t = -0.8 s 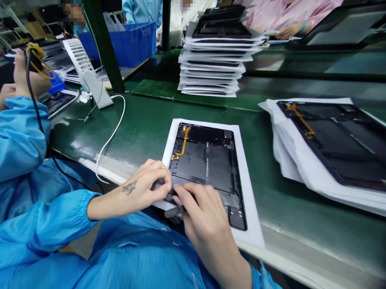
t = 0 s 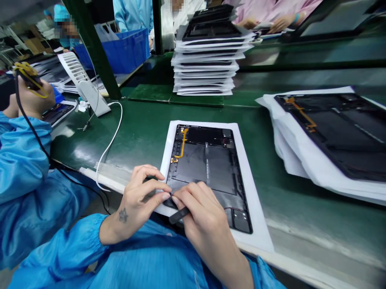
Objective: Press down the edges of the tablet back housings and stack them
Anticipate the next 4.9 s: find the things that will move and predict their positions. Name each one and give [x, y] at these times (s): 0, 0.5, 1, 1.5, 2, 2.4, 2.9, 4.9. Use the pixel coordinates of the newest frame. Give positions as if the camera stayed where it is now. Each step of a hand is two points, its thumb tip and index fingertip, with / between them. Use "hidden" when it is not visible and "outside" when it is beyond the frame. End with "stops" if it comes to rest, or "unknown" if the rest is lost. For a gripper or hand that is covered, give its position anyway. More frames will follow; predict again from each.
black plastic spudger tool: [180, 214] [182, 229] [175, 230] [177, 229] [199, 201] hidden hidden [230, 237]
left hand: [167, 189]/[169, 191] [163, 189]/[164, 192] [160, 192]/[164, 191] [153, 205]/[163, 197] [161, 199]/[170, 176] [168, 203]/[174, 180] [169, 201]/[175, 180] [153, 195]/[163, 184]
right hand: [188, 197]/[178, 211] [184, 206]/[170, 196] [183, 208]/[169, 199] [171, 220]/[169, 197] [191, 204]/[176, 194] [185, 203]/[166, 193] [185, 203]/[168, 195] [206, 212]/[197, 185]

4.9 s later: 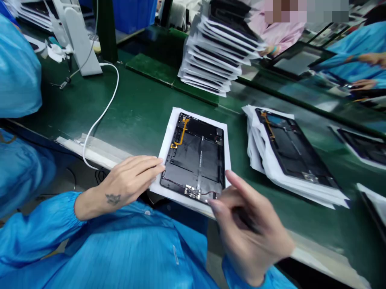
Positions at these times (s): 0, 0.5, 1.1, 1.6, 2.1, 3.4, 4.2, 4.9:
black tablet back housing with white sheet: [196, 157] [196, 157] [196, 157] [196, 157] [196, 157] [196, 157] [196, 157] [188, 145]
black plastic spudger tool: [238, 215] [205, 235] [194, 239] [225, 238] [202, 189] [209, 232] [242, 222] [276, 243]
left hand: [153, 178]/[165, 168] [155, 182]/[168, 178] [155, 183]/[168, 177] [158, 186]/[169, 181] [163, 190]/[175, 181] [179, 191]/[182, 184] [151, 159]/[168, 146] [186, 124]/[176, 130]
right hand: [212, 194]/[213, 172] [180, 203]/[176, 192] [173, 201]/[170, 192] [197, 202]/[192, 194] [181, 180]/[174, 184] [192, 205]/[183, 200] [208, 197]/[201, 197] [240, 212]/[235, 210]

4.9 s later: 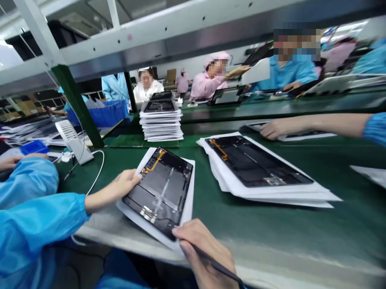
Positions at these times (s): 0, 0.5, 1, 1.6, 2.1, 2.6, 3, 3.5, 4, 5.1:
black tablet back housing with white sheet: [160, 191] [161, 142] [161, 109] stops
black tablet back housing with white sheet: [253, 161] [253, 161] [253, 161] [253, 161] [235, 151] [229, 159] [187, 191] [173, 200] stops
black plastic spudger tool: [214, 263] [222, 258] [229, 252] [249, 207] [259, 182] [237, 190] [188, 271] [173, 269] [179, 262] [158, 249]

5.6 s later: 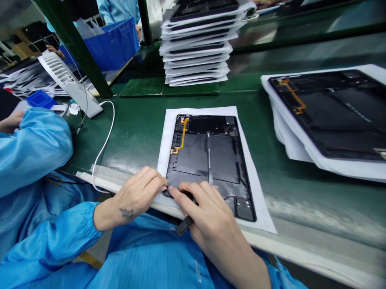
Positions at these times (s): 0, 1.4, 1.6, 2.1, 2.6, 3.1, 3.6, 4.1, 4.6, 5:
black plastic spudger tool: [186, 223] [178, 223] [178, 221] [177, 221] [179, 215] [178, 218] [173, 215] [182, 218] [209, 199] hidden
left hand: [162, 186]/[165, 187] [152, 189]/[165, 182] [163, 182]/[166, 185] [162, 189]/[170, 191] [164, 186]/[168, 187] [160, 179]/[162, 183] [155, 182]/[161, 180] [150, 195]/[163, 183] [160, 192]/[171, 171] [166, 193]/[175, 173]
right hand: [192, 200]/[171, 189] [187, 201]/[168, 190] [188, 201]/[168, 190] [182, 194]/[171, 201] [176, 191]/[171, 201] [178, 194]/[167, 190] [171, 195]/[164, 187] [166, 213]/[170, 183] [192, 205]/[179, 193] [184, 192]/[172, 186]

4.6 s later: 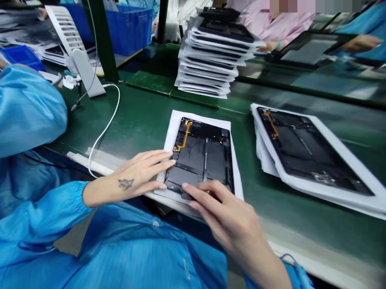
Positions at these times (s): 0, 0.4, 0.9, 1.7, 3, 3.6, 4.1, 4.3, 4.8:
black plastic spudger tool: [212, 195] hidden hidden hidden hidden [255, 249] [200, 238] [202, 238] [209, 194]
left hand: [162, 185]/[176, 166] [167, 186]/[178, 169] [169, 185]/[178, 171] [170, 185]/[179, 173] [167, 184]/[178, 170] [154, 181]/[169, 179] [155, 183]/[170, 180] [156, 183]/[170, 180] [167, 190]/[178, 182]
right hand: [195, 199]/[183, 187] [185, 187]/[173, 180] [185, 188]/[172, 180] [184, 188]/[171, 182] [177, 187]/[171, 184] [261, 233]/[199, 187] [182, 204]/[173, 197] [188, 203]/[176, 194] [189, 185]/[181, 186]

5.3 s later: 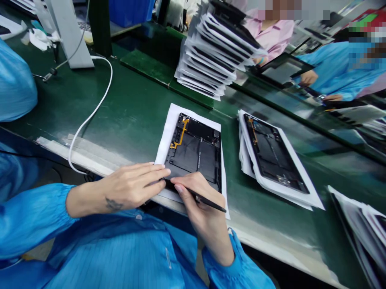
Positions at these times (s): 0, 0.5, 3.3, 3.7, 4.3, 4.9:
black tablet back housing with white sheet: [273, 153] [273, 153] [273, 153] [273, 153] [282, 145] [189, 154]
black plastic spudger tool: [199, 197] [221, 208] [297, 201] [290, 188] [294, 169] outside
left hand: [156, 183]/[169, 182] [164, 183]/[170, 178] unknown
right hand: [177, 182]/[170, 185] [200, 193]/[192, 195] [299, 198]/[283, 184] [286, 186]/[277, 182] [311, 178]/[294, 175] outside/[304, 276]

